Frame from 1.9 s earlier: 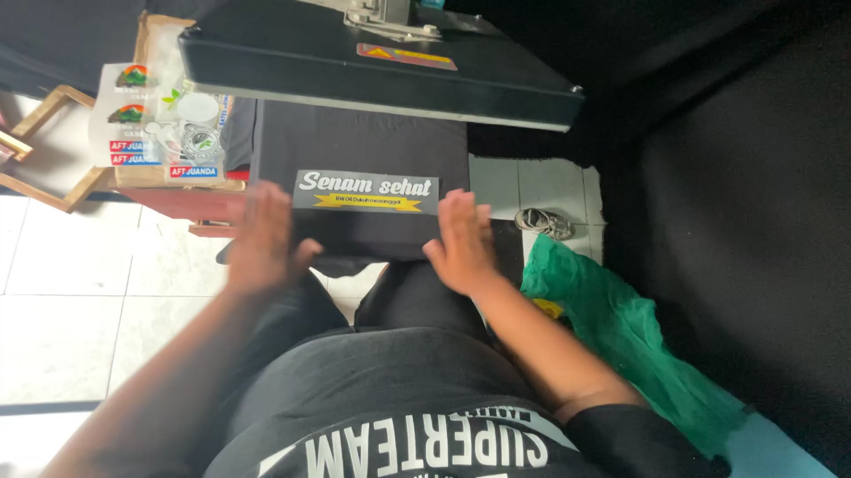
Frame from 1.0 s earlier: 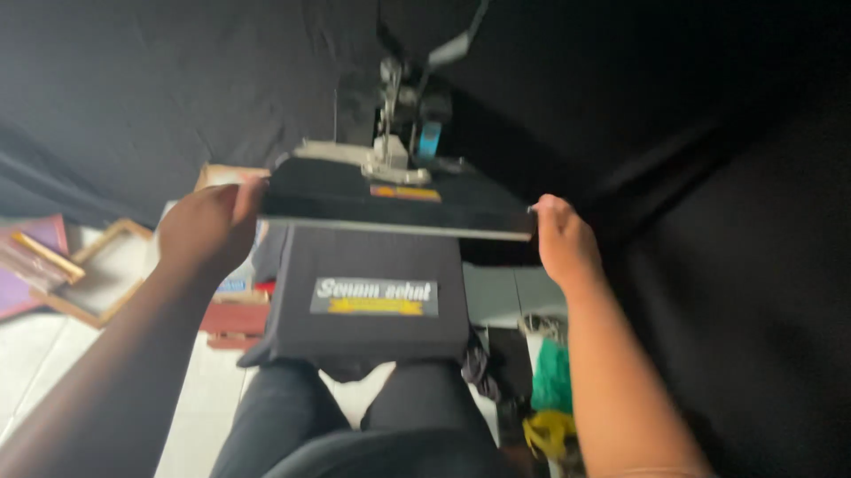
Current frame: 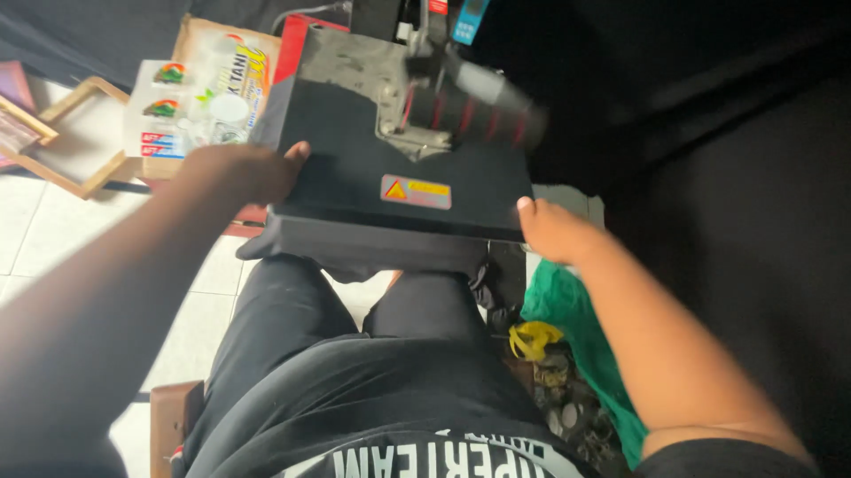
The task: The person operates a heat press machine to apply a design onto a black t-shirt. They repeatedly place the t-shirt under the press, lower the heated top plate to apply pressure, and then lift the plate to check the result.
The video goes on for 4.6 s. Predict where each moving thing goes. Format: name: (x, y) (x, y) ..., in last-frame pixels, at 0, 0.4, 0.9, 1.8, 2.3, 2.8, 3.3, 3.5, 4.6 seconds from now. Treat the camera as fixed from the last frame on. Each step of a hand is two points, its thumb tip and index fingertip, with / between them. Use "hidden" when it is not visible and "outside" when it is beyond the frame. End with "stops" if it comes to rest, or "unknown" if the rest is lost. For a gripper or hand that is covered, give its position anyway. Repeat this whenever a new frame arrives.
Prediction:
black heat press top plate with handle: (404, 139) (395, 151) stops
left hand: (315, 156)/(277, 197) (303, 197)/(270, 216) (299, 196)/(272, 229) (370, 190)/(349, 134) (376, 196)/(358, 154) (379, 200)/(360, 140) (379, 202)/(361, 140) (377, 201)/(355, 138) (378, 199)/(368, 157)
right hand: (523, 194)/(534, 215) (490, 233)/(503, 246) (484, 238)/(499, 247) (441, 196)/(464, 152) (439, 201)/(443, 165) (437, 203)/(456, 153) (436, 205)/(450, 155) (438, 202)/(461, 154) (435, 206)/(437, 168)

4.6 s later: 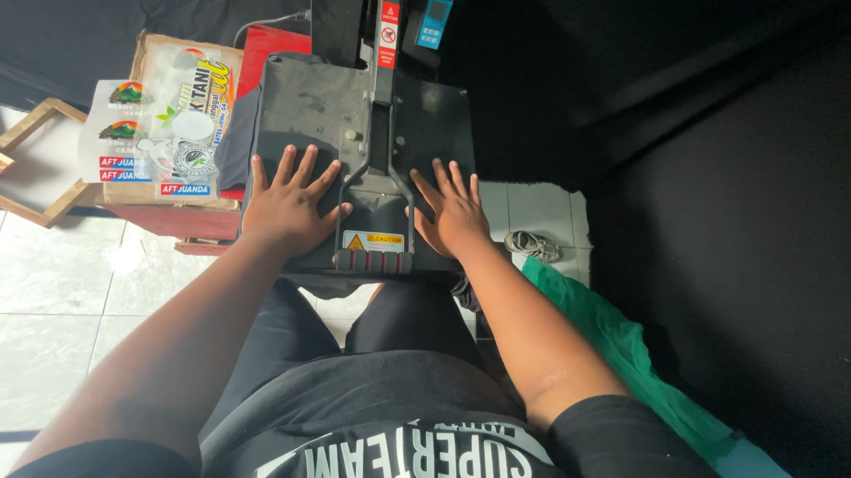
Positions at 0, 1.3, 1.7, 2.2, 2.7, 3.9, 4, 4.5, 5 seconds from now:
left hand: (350, 208)/(337, 163) (346, 207)/(328, 146) (349, 207)/(336, 163) (345, 208)/(327, 144) (346, 206)/(334, 164) (347, 197)/(334, 159) (342, 187)/(330, 154) (307, 188)/(253, 160) (335, 228)/(313, 185)
right hand: (412, 213)/(412, 172) (415, 209)/(433, 155) (410, 214)/(410, 174) (416, 209)/(433, 156) (417, 209)/(413, 177) (422, 220)/(445, 186) (422, 220)/(444, 187) (422, 217)/(443, 185) (416, 225)/(419, 190)

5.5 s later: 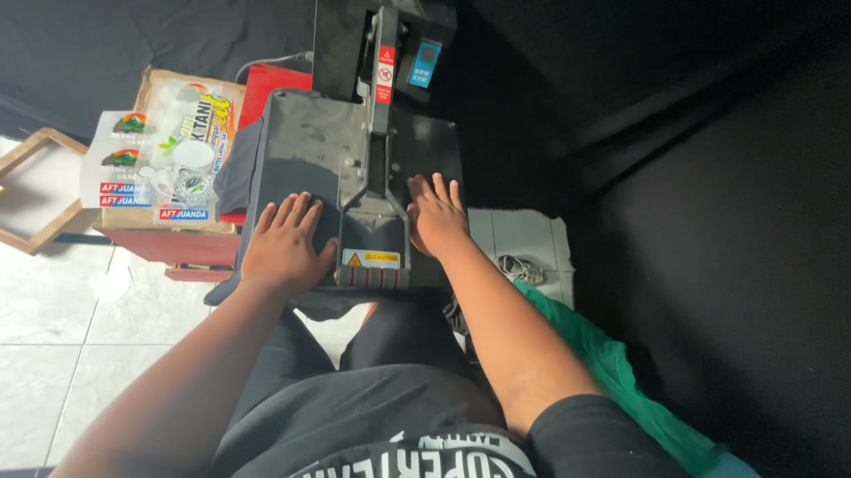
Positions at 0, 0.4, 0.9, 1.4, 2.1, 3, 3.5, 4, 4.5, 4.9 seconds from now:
left hand: (335, 243)/(317, 205) (337, 243)/(317, 205) (340, 244)/(320, 205) (341, 241)/(325, 197) (348, 240)/(331, 198) (346, 238)/(329, 197) (346, 236)/(323, 181) (345, 238)/(331, 198) (347, 239)/(332, 185) (350, 238)/(338, 202)
right hand: (410, 208)/(411, 182) (446, 228)/(457, 203) (420, 247)/(437, 215) (411, 238)/(418, 203) (412, 242)/(411, 205) (409, 239)/(409, 206) (411, 237)/(424, 188) (410, 239)/(408, 206) (413, 241)/(422, 193) (412, 240)/(410, 207)

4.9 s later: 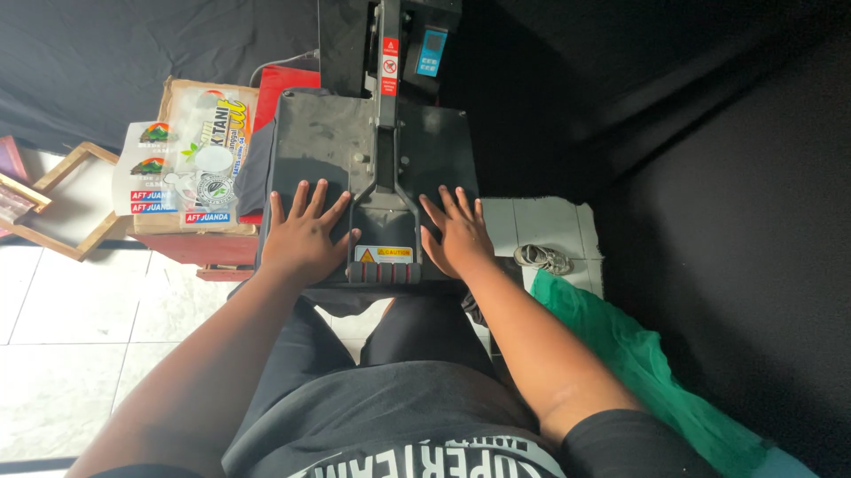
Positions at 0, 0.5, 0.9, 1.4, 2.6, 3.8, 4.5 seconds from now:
left hand: (358, 232)/(346, 196) (357, 232)/(346, 195) (358, 232)/(346, 195) (358, 232)/(346, 195) (359, 232)/(334, 177) (358, 234)/(342, 183) (356, 232)/(342, 193)
right hand: (423, 231)/(420, 198) (424, 233)/(426, 184) (424, 231)/(428, 183) (423, 233)/(420, 197) (423, 231)/(434, 183) (422, 233)/(419, 195) (434, 228)/(437, 211)

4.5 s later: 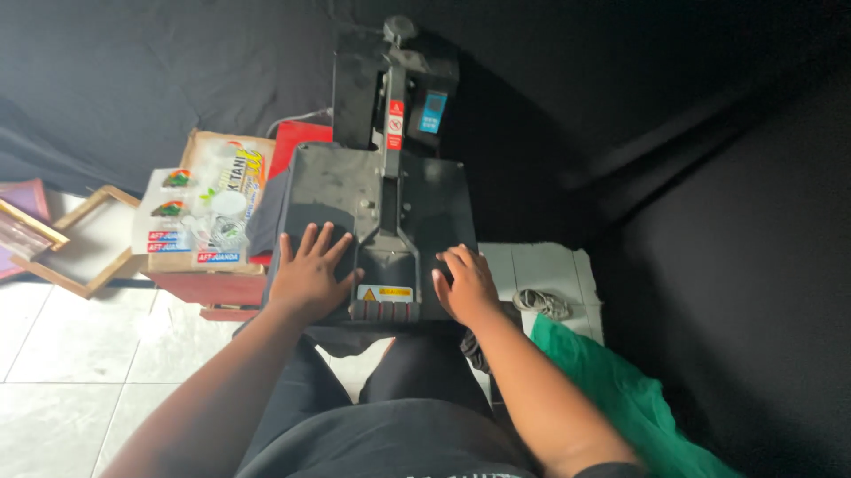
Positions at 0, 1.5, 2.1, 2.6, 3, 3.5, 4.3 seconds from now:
left hand: (361, 274)/(349, 237) (382, 309)/(398, 286) (280, 298)/(275, 297) (274, 300)/(274, 299) (276, 300)/(276, 299) (275, 300)/(276, 299) (264, 274)/(273, 272)
right hand: (434, 272)/(437, 255) (485, 309)/(477, 306) (482, 305)/(476, 311) (480, 303)/(475, 309) (481, 302)/(476, 308) (479, 303)/(476, 308) (501, 284)/(484, 263)

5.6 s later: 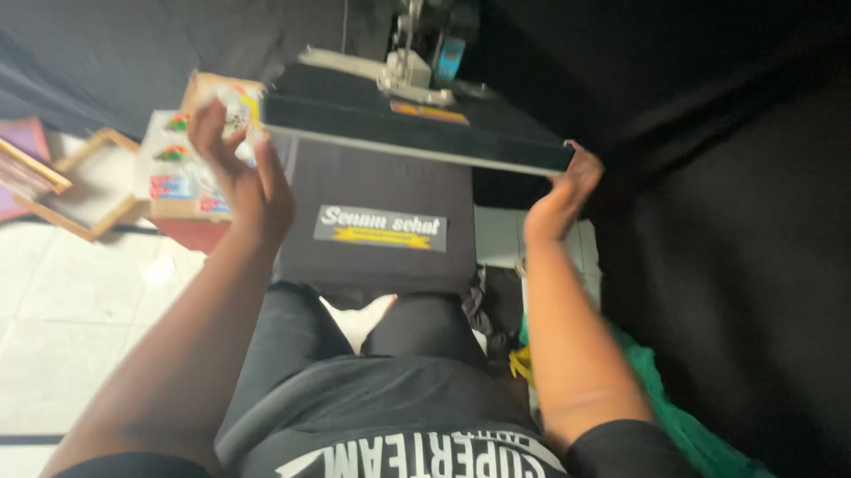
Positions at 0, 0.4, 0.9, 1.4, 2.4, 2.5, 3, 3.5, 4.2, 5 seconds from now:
left hand: (265, 143)/(219, 110) (347, 272)/(338, 238) (349, 248)/(339, 222) (350, 227)/(341, 199) (354, 229)/(343, 197) (354, 229)/(343, 199) (354, 228)/(342, 199) (353, 226)/(338, 196) stops
right hand: (577, 166)/(572, 150) (426, 265)/(427, 238) (427, 251)/(427, 227) (428, 233)/(428, 206) (430, 235)/(436, 208) stops

